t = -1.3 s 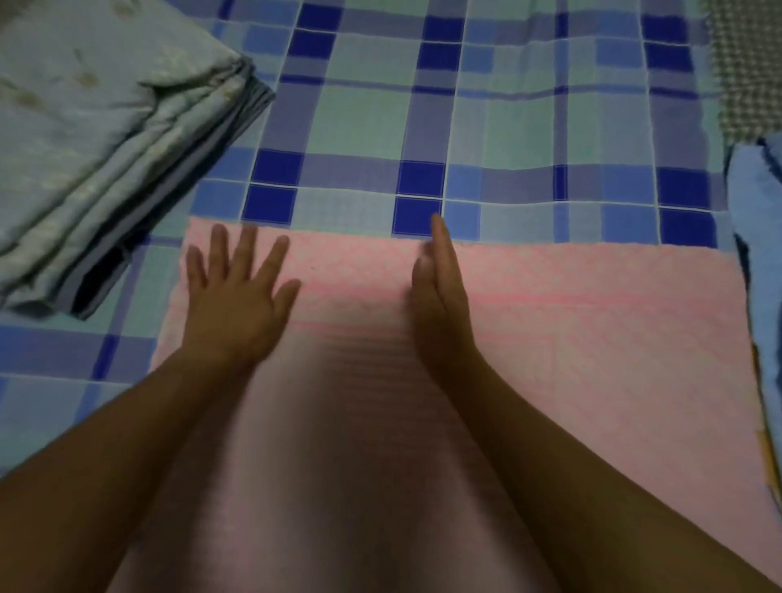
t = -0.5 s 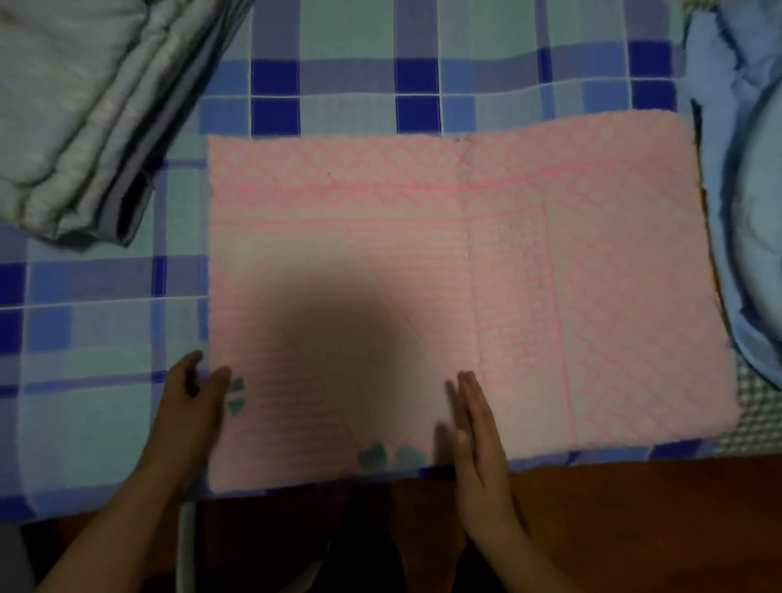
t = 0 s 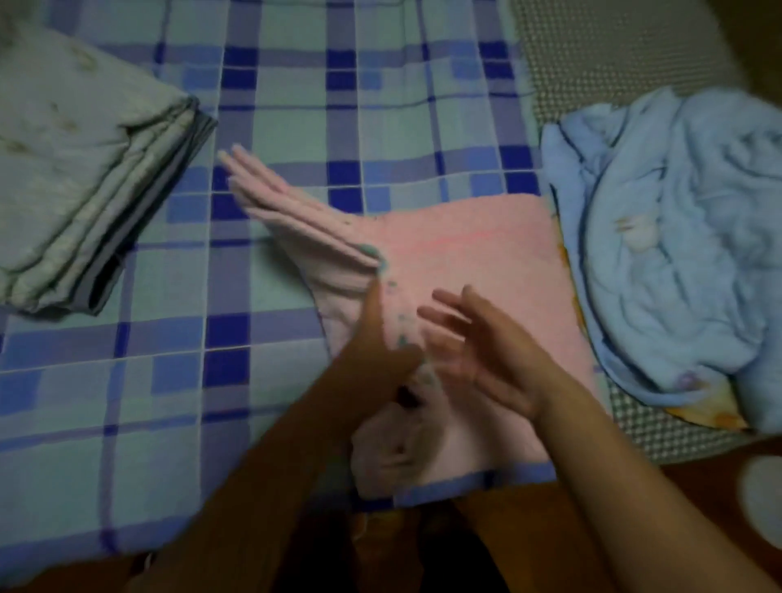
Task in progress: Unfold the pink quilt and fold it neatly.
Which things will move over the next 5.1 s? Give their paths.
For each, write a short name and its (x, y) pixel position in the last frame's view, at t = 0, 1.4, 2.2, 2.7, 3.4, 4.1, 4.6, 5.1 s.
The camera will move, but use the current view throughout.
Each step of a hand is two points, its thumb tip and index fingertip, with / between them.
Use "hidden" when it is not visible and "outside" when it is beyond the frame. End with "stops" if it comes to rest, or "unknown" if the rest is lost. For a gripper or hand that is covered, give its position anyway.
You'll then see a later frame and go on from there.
pink floral quilt: (422, 324) (448, 356) (444, 351) (445, 357) (444, 348) (457, 337) (402, 251) outside
left hand: (425, 351)/(399, 277) (459, 354)/(444, 320) (461, 356)/(443, 320) (509, 217)/(460, 219) (531, 292)/(515, 258) (465, 426)/(457, 409) unknown
right hand: (455, 296)/(432, 300) (507, 282)/(505, 283) (526, 209)/(535, 210) (514, 289)/(503, 244) (572, 337)/(579, 328) (602, 395)/(585, 411) outside unknown

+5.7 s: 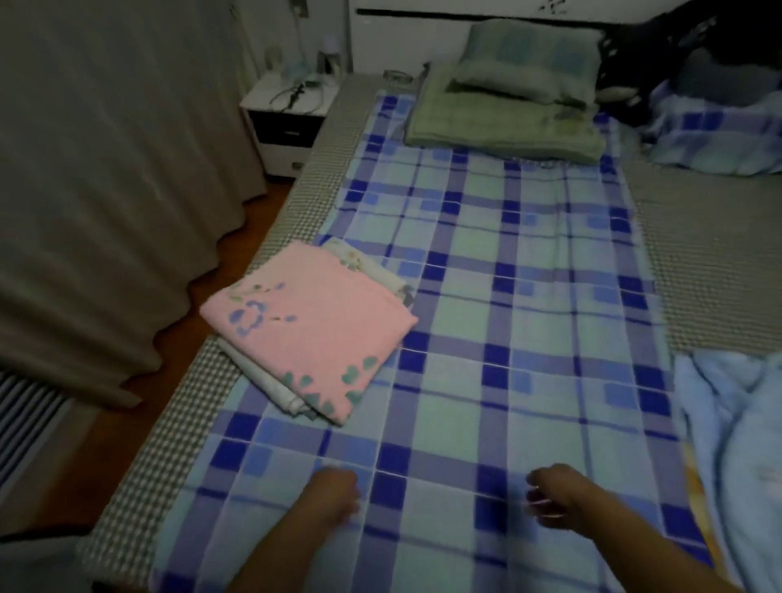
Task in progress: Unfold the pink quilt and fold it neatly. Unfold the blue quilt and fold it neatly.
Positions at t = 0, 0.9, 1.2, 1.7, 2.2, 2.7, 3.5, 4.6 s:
light blue quilt: (739, 459) outside outside outside outside outside outside outside
left hand: (350, 484)/(352, 486) outside outside outside outside outside outside outside
right hand: (531, 491)/(533, 501) outside outside outside outside outside outside outside

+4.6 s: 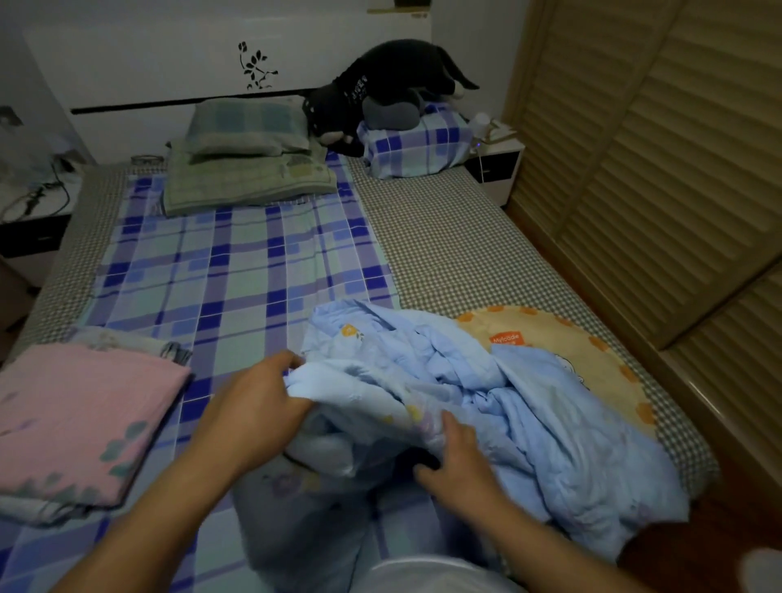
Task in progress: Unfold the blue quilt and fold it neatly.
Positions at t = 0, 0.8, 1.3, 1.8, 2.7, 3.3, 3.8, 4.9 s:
light blue quilt: (458, 416) (450, 448) outside (300, 177) (319, 339) (319, 355) (382, 529) outside
left hand: (312, 386)/(308, 374) (214, 538)/(216, 510) unknown

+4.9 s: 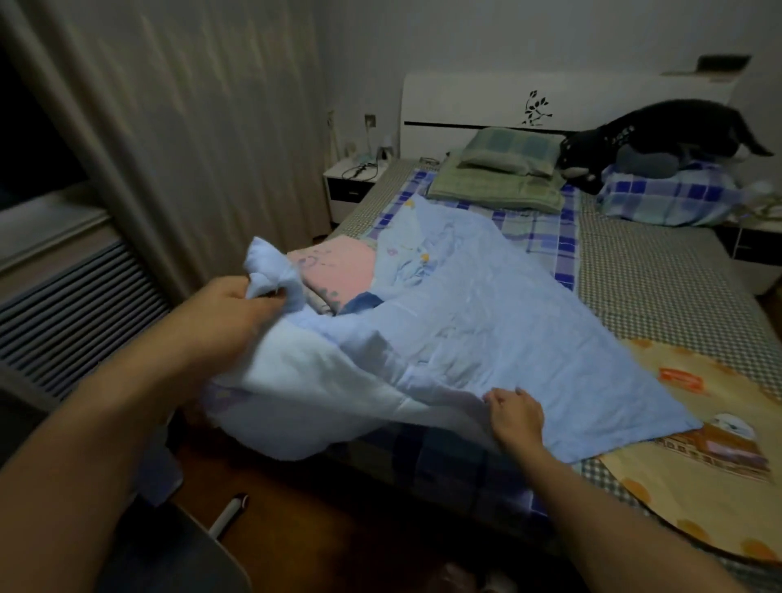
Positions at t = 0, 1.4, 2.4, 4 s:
light blue quilt: (446, 336) (471, 350) (422, 365) outside
left hand: (289, 287)/(280, 321) (469, 347)/(439, 358) (321, 371)/(321, 368) outside
right hand: (491, 395)/(487, 398) (510, 387)/(514, 411) (518, 426)/(503, 405) outside

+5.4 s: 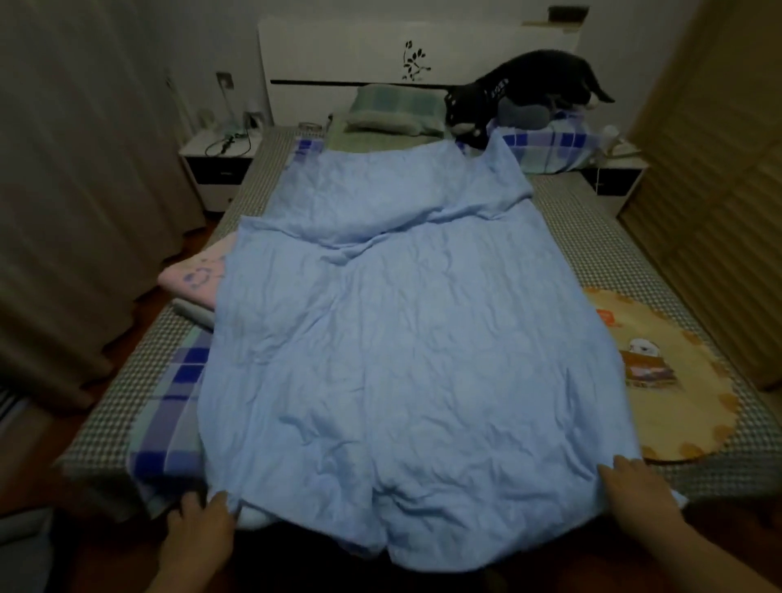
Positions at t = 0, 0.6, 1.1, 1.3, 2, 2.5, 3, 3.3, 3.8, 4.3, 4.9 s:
light blue quilt: (409, 336) (393, 345) (403, 347) (403, 347) (397, 356) (385, 372) (398, 317) (408, 317) (409, 329) (402, 327) (409, 327)
left hand: (237, 504)/(237, 495) (224, 507)/(222, 478) (277, 532)/(277, 528) (279, 551)/(294, 519) (296, 531)/(281, 499) (279, 440)/(297, 439) (415, 501)/(436, 482) (422, 491)/(443, 491) (435, 473)/(426, 475) (430, 482)/(432, 489) (411, 489)/(433, 489)
right hand: (639, 545)/(629, 509) (579, 580)/(572, 553) (596, 591)/(600, 592) unknown

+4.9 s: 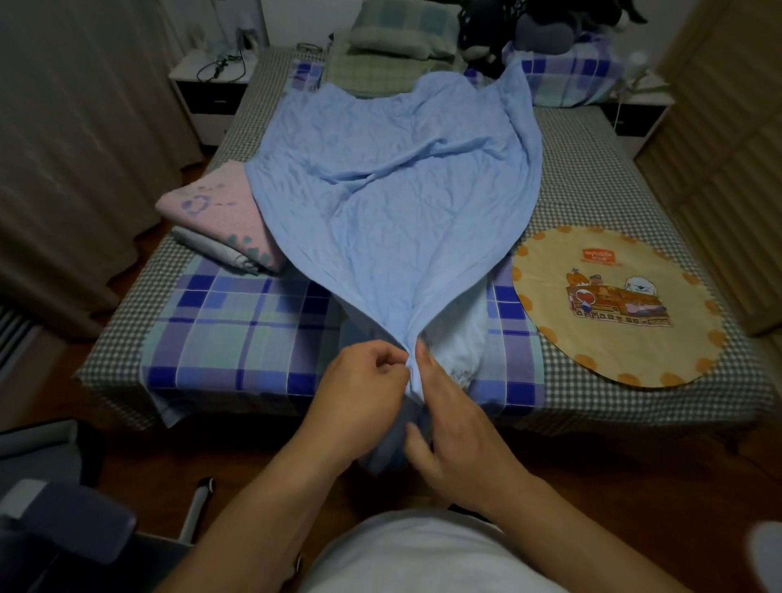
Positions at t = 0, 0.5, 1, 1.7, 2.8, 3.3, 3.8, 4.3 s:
light blue quilt: (403, 218) (460, 145) (604, 78) (537, 65) (463, 83) (475, 92) (482, 119) (485, 119)
left hand: (400, 367)/(420, 366) (503, 178)/(526, 173) outside outside outside outside (702, 156)/(694, 133) (538, 178)/(576, 141)
right hand: (408, 418)/(420, 340) (515, 197)/(515, 166) outside (665, 114)/(725, 56) (630, 307)/(626, 319) (727, 366)/(745, 386) (694, 157)/(688, 146) outside

